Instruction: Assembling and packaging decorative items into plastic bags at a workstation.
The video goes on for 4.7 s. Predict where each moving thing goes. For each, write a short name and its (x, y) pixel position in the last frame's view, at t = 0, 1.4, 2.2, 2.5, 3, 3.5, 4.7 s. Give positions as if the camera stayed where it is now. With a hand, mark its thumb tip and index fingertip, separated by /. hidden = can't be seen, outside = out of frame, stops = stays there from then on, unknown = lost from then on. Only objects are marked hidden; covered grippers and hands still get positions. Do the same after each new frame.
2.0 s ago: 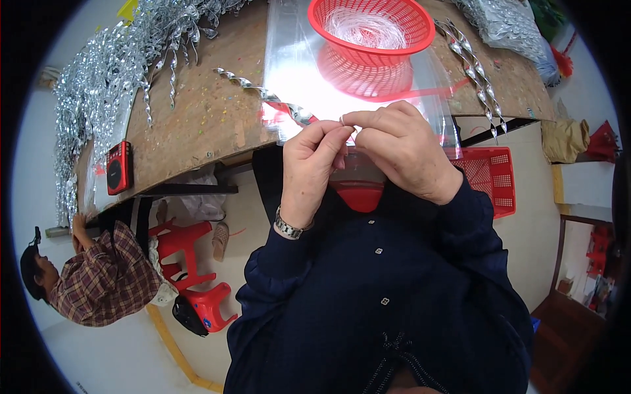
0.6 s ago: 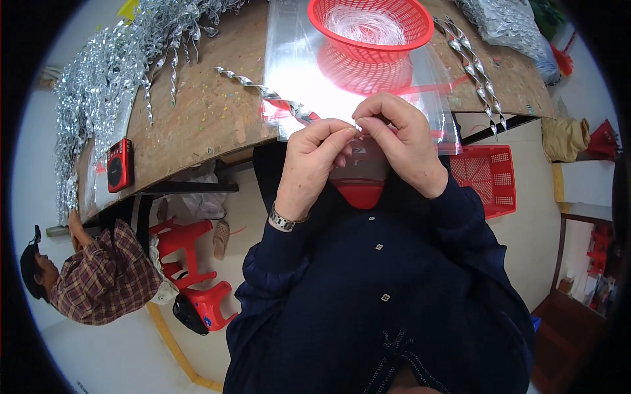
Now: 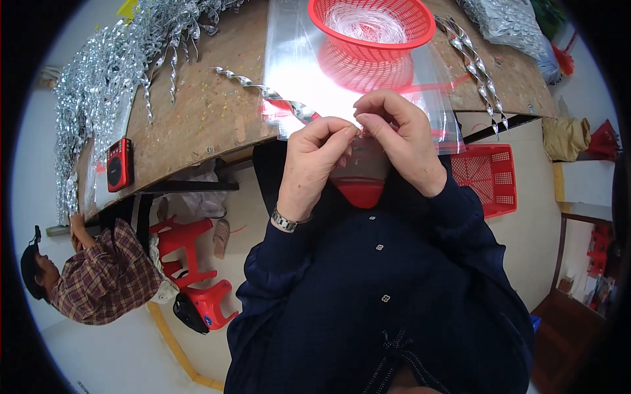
thin white string: (359, 129) (352, 124) (354, 124) (354, 124) (354, 123) (358, 124) (375, 126)
right hand: (365, 118)/(363, 114) (367, 128)/(364, 122) (368, 125)/(366, 120) (368, 125)/(367, 119) (367, 126)/(367, 119) (369, 121)/(368, 115) (393, 96)/(383, 84)

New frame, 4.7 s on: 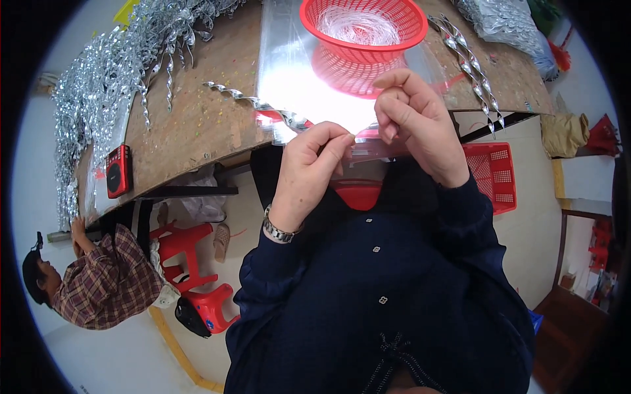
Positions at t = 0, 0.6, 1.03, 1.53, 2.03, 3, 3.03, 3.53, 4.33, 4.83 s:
silver twisted spiral ornament: (271, 109) (256, 111) (257, 107) (261, 106) (261, 106) (252, 106) (252, 106) (295, 125) (425, 126) (537, 151)
thin white string: (369, 129) (380, 105) (359, 128) (351, 131) (342, 131) (379, 116) (380, 116) (389, 167) (475, 215) (555, 80)
left hand: (347, 138)/(353, 142) (321, 133)/(323, 136) (321, 130)/(321, 133) (327, 132)/(332, 134) (323, 132)/(328, 134) (305, 134)/(306, 138) (308, 134)/(308, 137) (362, 167)/(362, 167) (423, 264)/(443, 253) (410, 213)/(422, 206)
right hand: (386, 99)/(376, 87) (440, 74)/(434, 60) (394, 106)/(379, 98) (370, 126)/(354, 101) (359, 133)/(357, 136) (432, 99)/(429, 110) (430, 101)/(428, 112) (353, 124)/(324, 102) (418, 145)/(408, 136) (552, 113)/(546, 111)

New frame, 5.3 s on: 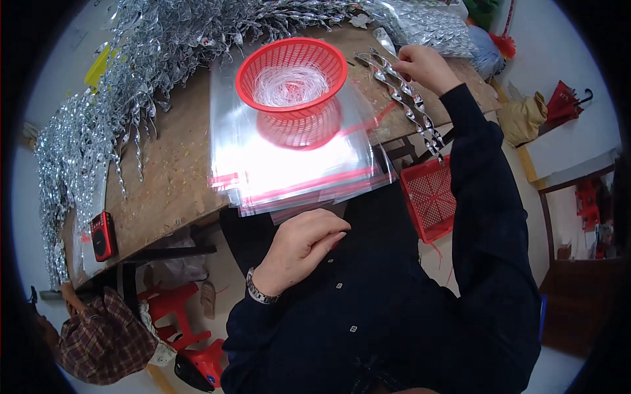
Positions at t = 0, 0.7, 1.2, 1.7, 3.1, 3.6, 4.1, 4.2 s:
silver twisted spiral ornament: (411, 94) (411, 96) (394, 85) stops
silver twisted spiral ornament: hidden hidden (153, 122) (156, 124) (187, 139) (188, 150) (188, 142) (195, 154)
left hand: (336, 235)/(344, 227) (266, 198)/(271, 188) (167, 138)/(160, 130) (165, 137)/(161, 138) (187, 158)/(191, 146) (189, 153)/(192, 145) (190, 150)/(191, 144) (197, 160)/(203, 153)
right hand: (394, 65)/(403, 67) (394, 75)/(397, 72) (386, 160)/(385, 152) (367, 202)/(362, 190) (324, 233)/(319, 222) (326, 120)/(323, 112) (304, 81)/(305, 79) (299, 86)/(300, 82)

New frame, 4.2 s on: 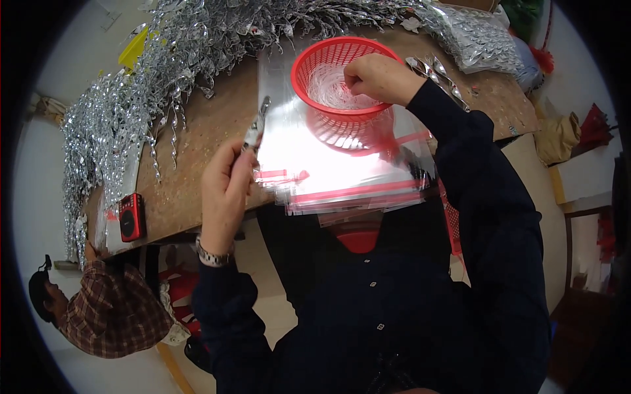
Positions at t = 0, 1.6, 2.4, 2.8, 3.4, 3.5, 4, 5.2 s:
silver twisted spiral ornament: (246, 148) (296, 196) (298, 199) (298, 199) (301, 197) (300, 197) (299, 195) (318, 198)
thin white string: hidden (354, 83) (354, 76) (350, 77) (348, 72) (348, 73) (370, 74) (359, 172)
left hand: (249, 154)/(255, 147) (298, 175)/(310, 171) (302, 178)/(314, 176) (301, 177)/(313, 174) (305, 177)/(317, 174) (305, 176)/(316, 173) (288, 175)/(313, 164) (337, 200)/(328, 179)
right hand: (356, 87)/(356, 83) (352, 69)/(359, 74) (353, 59)/(354, 64) (351, 64)/(351, 67) (352, 67)/(351, 70) (352, 65)/(351, 70) (380, 84)/(370, 84) (358, 187)/(360, 194)

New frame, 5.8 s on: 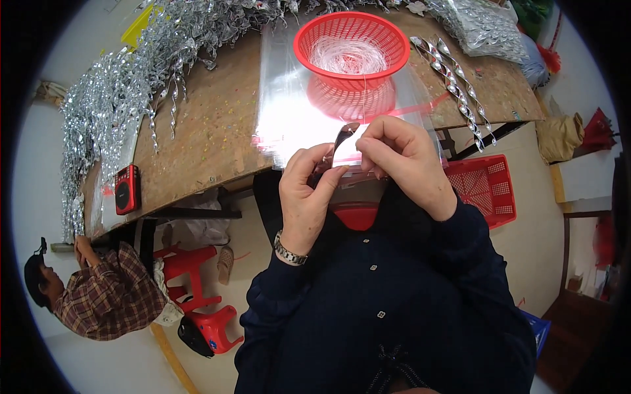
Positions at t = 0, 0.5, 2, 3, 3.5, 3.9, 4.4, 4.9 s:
silver twisted spiral ornament: (324, 165) (330, 166) (286, 113) (283, 122) stops
thin white string: (357, 141) (363, 145) (323, 142) (321, 153) (334, 152) stops
left hand: (342, 169)/(333, 148) (344, 171)/(338, 149) (311, 145)/(312, 140) (251, 127)/(258, 125) (287, 135)/(292, 133) (314, 143)/(316, 131) (316, 142)/(317, 127) (320, 145)/(322, 129)
right hand: (362, 143)/(365, 151) (367, 141)/(368, 127) (335, 148)/(331, 139) (389, 176)/(373, 177) (367, 154)/(361, 155) (353, 146)/(347, 143) (348, 152)/(336, 140) (349, 155)/(338, 144)

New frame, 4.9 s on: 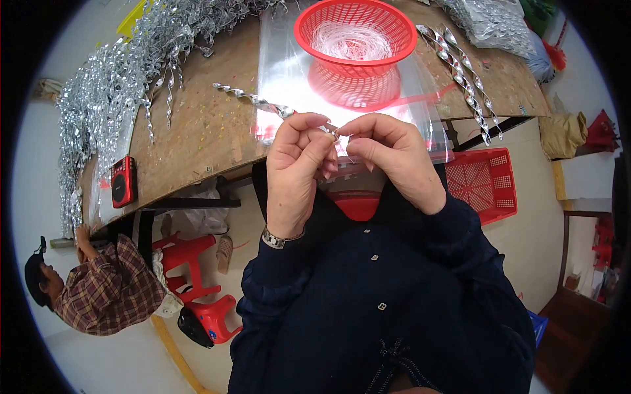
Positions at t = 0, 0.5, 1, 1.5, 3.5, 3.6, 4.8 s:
thin white string: (340, 139) (343, 141) (345, 144) (350, 127) (364, 134) stops
left hand: (323, 134)/(324, 117) (327, 137)/(326, 121) (333, 139)/(334, 125) (338, 139)/(343, 122) (352, 143)/(356, 143) stops
right hand: (353, 145)/(342, 133) (353, 145)/(344, 138) (355, 143)/(347, 141) (362, 130)/(360, 125) (376, 123)/(369, 120) (376, 124)/(369, 122) (379, 130)/(378, 122)

